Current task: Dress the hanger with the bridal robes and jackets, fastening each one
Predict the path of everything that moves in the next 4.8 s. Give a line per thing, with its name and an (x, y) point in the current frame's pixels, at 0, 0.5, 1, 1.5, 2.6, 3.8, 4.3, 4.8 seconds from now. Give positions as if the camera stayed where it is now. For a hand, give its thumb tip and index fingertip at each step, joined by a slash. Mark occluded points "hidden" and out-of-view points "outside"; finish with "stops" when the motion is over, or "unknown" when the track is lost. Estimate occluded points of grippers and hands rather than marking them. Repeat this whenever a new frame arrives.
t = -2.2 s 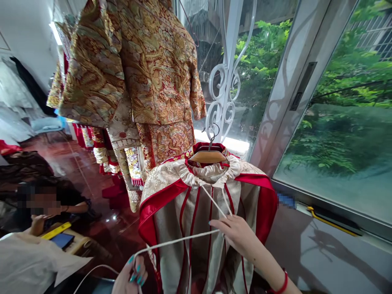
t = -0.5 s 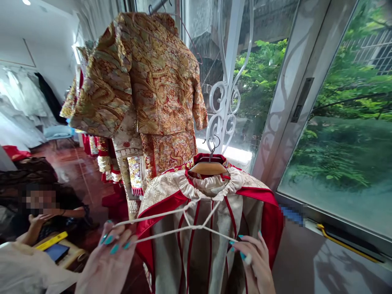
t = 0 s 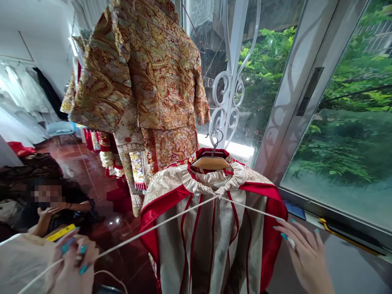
right hand: (290, 240)/(280, 227) (261, 223)/(259, 213) (223, 208)/(222, 220) (237, 215)/(231, 218) (208, 186)/(205, 190) (240, 184)/(238, 185) (247, 188)/(245, 189) (225, 194)/(223, 187)

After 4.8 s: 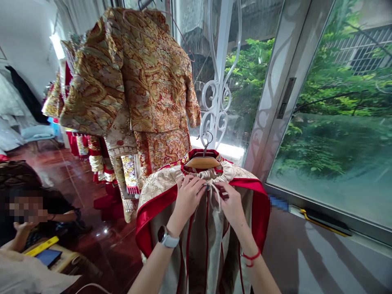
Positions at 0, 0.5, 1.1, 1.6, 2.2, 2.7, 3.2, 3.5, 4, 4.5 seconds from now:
cream satin drawstring robe with red trim: (203, 227) (206, 226) (205, 230) (204, 224) (204, 224) (202, 221) (202, 225) (197, 225) (197, 219) (198, 225)
left hand: (205, 186)/(207, 183) (201, 188)/(205, 181) (189, 203)/(193, 196) (200, 207)/(197, 200) (198, 202)/(196, 201) (156, 192)/(133, 176) (145, 199)/(139, 185) (129, 189)/(131, 180) (158, 174)/(155, 162) unknown
right hand: (216, 190)/(214, 184) (238, 203)/(240, 198) (241, 189)/(237, 195) (210, 205)/(212, 202) (241, 199)/(239, 210) (267, 195)/(259, 181) (262, 204)/(259, 194) (263, 216)/(261, 205) (250, 189)/(247, 180) (245, 175)/(243, 175)

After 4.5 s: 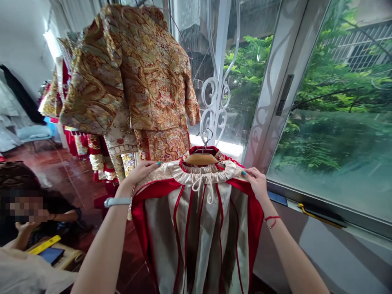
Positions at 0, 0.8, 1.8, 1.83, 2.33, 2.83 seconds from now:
cream satin drawstring robe with red trim: (199, 220) (206, 224) (201, 217) (201, 217) (206, 217) (208, 223)
right hand: (244, 171)/(242, 172) (266, 194)/(255, 176) (270, 209)/(271, 198) (269, 203)/(270, 192) (244, 164)/(242, 167) (250, 187)/(254, 172)

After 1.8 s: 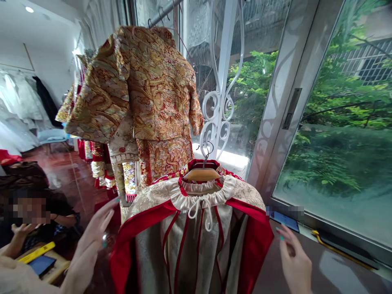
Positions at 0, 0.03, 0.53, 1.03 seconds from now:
cream satin drawstring robe with red trim: (197, 241) (197, 241) (203, 242) (205, 250)
left hand: (113, 225)/(123, 201) (117, 217)/(127, 195) (203, 170)/(201, 168) (204, 172)/(200, 169)
right hand: (278, 236)/(279, 222) (277, 228)/(278, 215) (248, 180)/(246, 183) (255, 207)/(259, 190)

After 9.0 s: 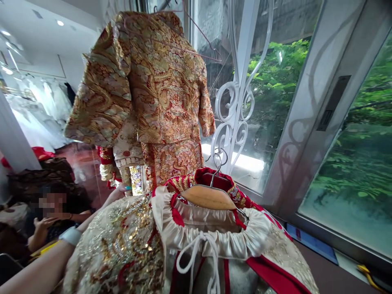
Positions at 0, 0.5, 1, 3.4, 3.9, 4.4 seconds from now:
cream sequined jacket with red piping: hidden hidden (171, 235) (198, 213) (206, 225) (216, 239)

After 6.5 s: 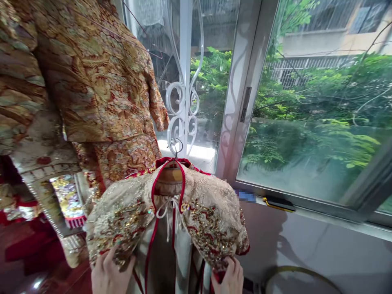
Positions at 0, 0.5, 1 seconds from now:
cream sequined jacket with red piping: (181, 216) (182, 225) (173, 233)
left hand: (131, 254)/(117, 245) (136, 285)/(143, 257) (170, 275)/(172, 244)
right hand: (216, 266)/(224, 261) (209, 273)/(206, 261) unknown

